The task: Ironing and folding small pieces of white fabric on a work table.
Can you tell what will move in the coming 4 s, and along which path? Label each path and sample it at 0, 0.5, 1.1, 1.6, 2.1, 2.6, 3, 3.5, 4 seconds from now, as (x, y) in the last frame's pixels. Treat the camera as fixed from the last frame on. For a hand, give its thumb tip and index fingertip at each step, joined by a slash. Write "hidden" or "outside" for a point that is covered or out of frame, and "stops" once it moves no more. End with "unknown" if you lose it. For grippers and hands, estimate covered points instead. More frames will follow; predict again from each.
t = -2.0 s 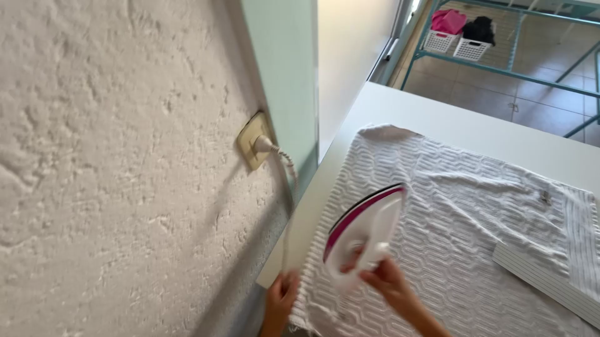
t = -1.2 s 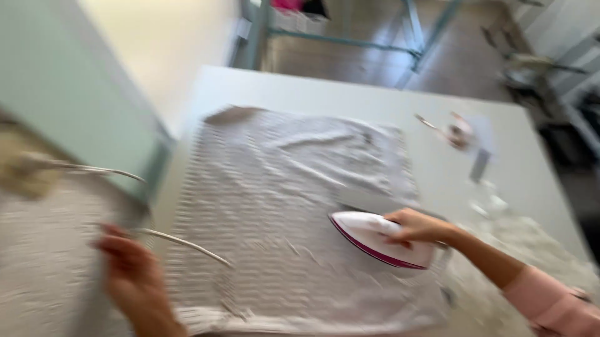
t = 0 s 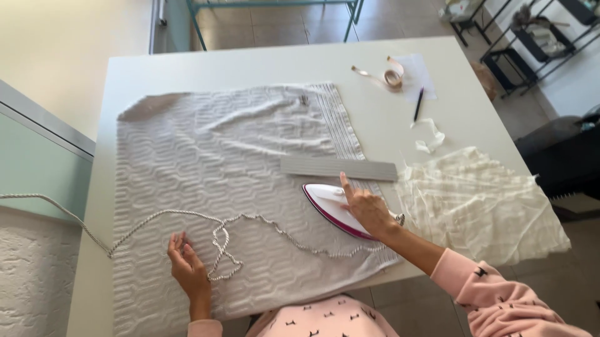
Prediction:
white and magenta iron: (343, 210) (341, 216) (337, 217) (300, 118) (290, 86) stops
braided iron cord: (223, 228) (223, 228) (223, 228) (218, 236) (227, 210) (215, 189) (184, 156) (173, 147) (173, 147)
left hand: (187, 248)/(175, 235) (186, 247)/(174, 234) (184, 249)/(172, 234) (210, 233)/(213, 223) (217, 209)/(218, 204) (125, 176)/(112, 188) (93, 131)/(100, 130) (176, 196)/(158, 178) (174, 193)/(157, 178)
right hand: (343, 210)/(346, 174) (341, 218)/(347, 178) (343, 218)/(342, 184) (315, 134)/(320, 119) (295, 149)/(305, 126) (345, 183)/(356, 183) (292, 153)/(274, 141) (330, 197)/(338, 175) (343, 202)/(351, 186)

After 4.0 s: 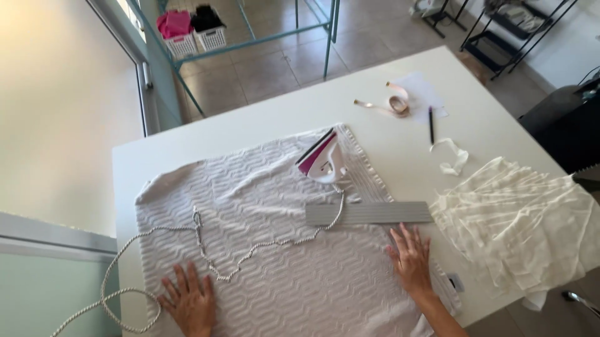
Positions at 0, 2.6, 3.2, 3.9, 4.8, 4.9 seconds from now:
wide gray ruler: (368, 213) (361, 218) (371, 179) stops
right hand: (386, 247)/(391, 227) (383, 226)/(372, 199) (396, 293)/(389, 271) (337, 288)/(338, 285) (353, 281)/(353, 281) (351, 283)/(350, 282)

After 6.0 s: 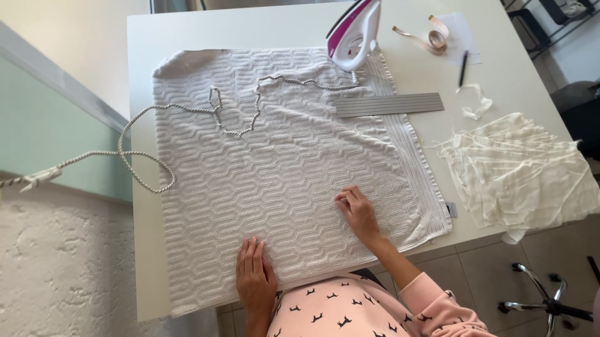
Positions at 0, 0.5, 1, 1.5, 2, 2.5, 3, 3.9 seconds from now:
rectangular white fabric piece: hidden hidden hidden hidden hidden (582, 197) outside (359, 224)
left hand: (265, 259)/(261, 243) (266, 260)/(263, 244) (266, 259)/(263, 243) (264, 266)/(263, 247) (333, 232)/(349, 219) (452, 227)/(469, 212) (589, 221)/outside (268, 231)/(265, 227)
right hand: (337, 201)/(338, 199) (347, 194)/(349, 193) (318, 214)/(319, 215) (419, 219)/(419, 214) (558, 294)/(566, 290) (526, 196)/(531, 193) outside (450, 193)/(439, 194)

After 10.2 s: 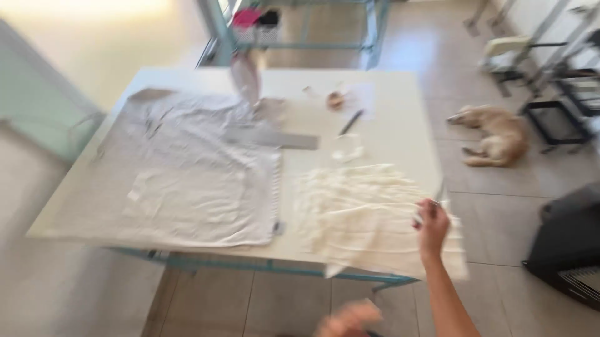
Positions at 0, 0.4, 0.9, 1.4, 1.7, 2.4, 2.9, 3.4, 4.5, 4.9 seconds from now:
rectangular white fabric piece: (186, 197) (193, 150) (190, 115) (190, 115) (207, 129) (216, 150) (221, 167) (221, 167) (215, 168) (207, 160)
metal scissors: (437, 201) (274, 152) (295, 150) (276, 154) (269, 154) (268, 147) (314, 155) stops
right hand: (424, 201)/(417, 204) (268, 154)/(273, 149) (293, 140)/(296, 137) (273, 159)/(277, 150) (255, 157)/(263, 158) (255, 149)/(259, 154) (307, 170)/(316, 149) (222, 158)/(225, 137) (253, 148)/(256, 137) (247, 142)/(250, 129)

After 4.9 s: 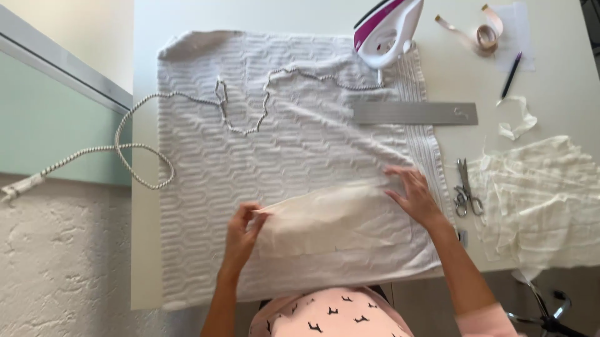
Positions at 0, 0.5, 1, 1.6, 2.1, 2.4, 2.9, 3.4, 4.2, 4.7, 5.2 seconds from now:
white and magenta iron: (387, 32) (387, 32) (387, 32) (387, 32) (423, 11) (381, 193) (321, 229) (250, 214) (263, 226) (330, 204) (336, 216)
braided iron cord: (222, 103) (222, 103) (222, 103) (222, 103) (220, 102) (175, 253) (39, 305) stops
rectangular white fabric piece: (328, 221) (323, 249) (294, 205) (288, 202) stops
left hand: (269, 215)/(265, 211) (240, 247)/(238, 240) (218, 187)/(214, 182) (239, 160)/(222, 140) (208, 130)/(217, 123) (187, 282)/(199, 276) (228, 228)/(215, 197) (201, 267)/(201, 218) (213, 200)/(205, 171) (271, 198)/(267, 173) (270, 196)/(265, 171)
right hand: (383, 191)/(383, 173) (387, 212)/(388, 205) (358, 169)/(358, 164) (392, 91)/(407, 82) (418, 46)/(432, 39) (388, 188)/(386, 184) (319, 210)/(324, 215) (242, 207)/(255, 207) (255, 219)/(270, 222) (329, 193)/(338, 205) (334, 203)/(344, 214)

